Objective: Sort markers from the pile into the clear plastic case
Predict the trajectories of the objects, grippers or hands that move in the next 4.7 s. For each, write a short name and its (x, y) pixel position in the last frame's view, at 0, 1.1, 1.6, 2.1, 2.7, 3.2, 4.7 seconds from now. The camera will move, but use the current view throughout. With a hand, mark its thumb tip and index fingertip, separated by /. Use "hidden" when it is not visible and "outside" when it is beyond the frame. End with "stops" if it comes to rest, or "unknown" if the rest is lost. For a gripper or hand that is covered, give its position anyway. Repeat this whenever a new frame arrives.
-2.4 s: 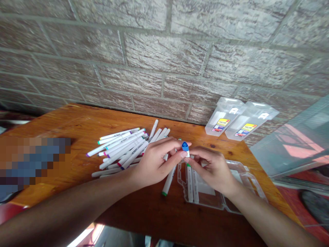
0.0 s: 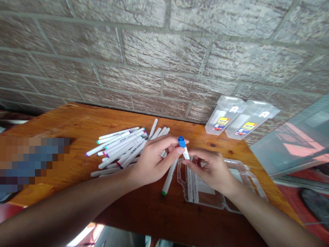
white marker with blue cap: (184, 149) (185, 150) (185, 150) (185, 150) (186, 152) (189, 156) (181, 149)
left hand: (182, 151)/(188, 144) (182, 151)/(186, 148) (183, 152)/(186, 148) (183, 152)/(186, 148) (185, 154)/(185, 154) (186, 159)/(193, 159) (183, 151)/(182, 147)

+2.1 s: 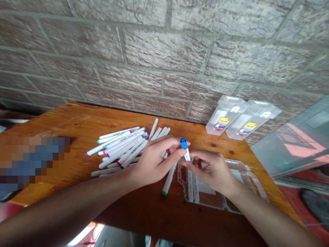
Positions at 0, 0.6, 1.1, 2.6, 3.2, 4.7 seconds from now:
white marker with blue cap: (186, 150) (187, 152) (189, 156) (182, 149) (183, 150) (192, 172)
left hand: (183, 152)/(187, 148) (185, 154)/(186, 153) (186, 159)/(194, 159) (184, 151)/(183, 147) (186, 153)/(184, 151) (188, 174)/(200, 165)

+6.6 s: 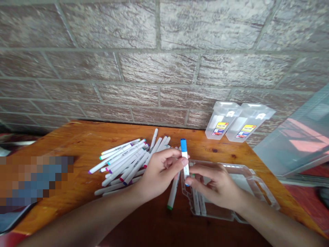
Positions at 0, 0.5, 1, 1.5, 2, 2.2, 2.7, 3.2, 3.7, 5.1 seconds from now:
white marker with blue cap: (186, 162) (179, 156) (189, 176) (196, 174) (197, 177) (195, 177) (186, 168) (200, 181) (213, 170) (205, 187)
left hand: (190, 160)/(187, 164) (179, 145)/(180, 149) (191, 161)/(190, 172) (194, 164)/(194, 177) (195, 165)/(195, 179) (192, 163)/(194, 178) (192, 161)/(190, 166) (209, 175)/(206, 180) (208, 198)/(203, 182) (205, 216)/(210, 206)
right hand: (188, 181)/(186, 180) (194, 177)/(187, 177) (193, 181)/(184, 174) (198, 177)/(191, 170) (198, 177)/(193, 171) (198, 179)/(191, 174) (202, 164)/(197, 151) (198, 161)/(194, 152) (210, 149)/(208, 148) (200, 170)/(199, 170)

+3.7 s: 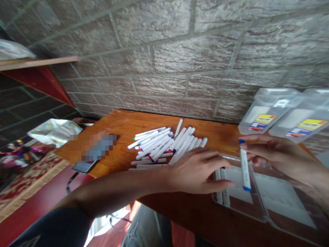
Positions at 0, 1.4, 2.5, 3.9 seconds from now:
white marker with blue cap: (245, 165) (229, 181) (228, 181) (232, 183)
left hand: (236, 189)/(230, 174) (229, 207)/(237, 200) (231, 209)/(239, 206) (238, 211)/(234, 193)
right hand: (243, 142)/(240, 141) (228, 163)/(226, 163) (227, 166)/(226, 164) (236, 155)/(231, 152)

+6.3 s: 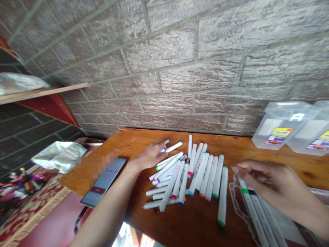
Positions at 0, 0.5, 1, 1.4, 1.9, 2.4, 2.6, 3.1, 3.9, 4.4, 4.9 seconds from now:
white marker with light green end: (173, 148) (170, 147) (174, 144) (219, 150) (248, 161) (239, 163) (244, 156) (256, 155) (262, 158) (257, 156) (258, 155)
left hand: (167, 153)/(168, 152) (170, 159)/(171, 158) (171, 149)/(172, 149) (223, 152)/(221, 160) (248, 162)/(248, 162) (229, 149)/(228, 153) (226, 145)/(226, 150) (241, 159)/(248, 150) (248, 164)/(255, 153) (238, 155)/(246, 151) (238, 158)/(242, 151)

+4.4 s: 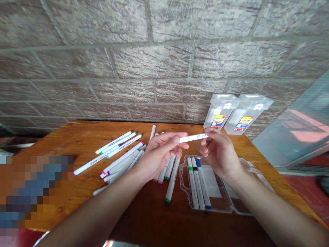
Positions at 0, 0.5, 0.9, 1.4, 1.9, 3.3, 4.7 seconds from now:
white marker with light green end: (195, 137) (197, 137) (196, 137) (194, 138) (194, 141) (193, 147) (186, 141)
left hand: (179, 138)/(186, 134) (182, 141)/(187, 135) (182, 141)/(184, 141) (181, 138)/(181, 137) (182, 141)/(181, 141) (183, 143)/(186, 148) (174, 134)/(176, 136)
right hand: (204, 131)/(206, 133) (205, 130)/(208, 131) (203, 131)/(206, 133) (197, 135)/(200, 138) (191, 140)/(193, 140) (182, 149)/(189, 152) (187, 141)/(187, 140)

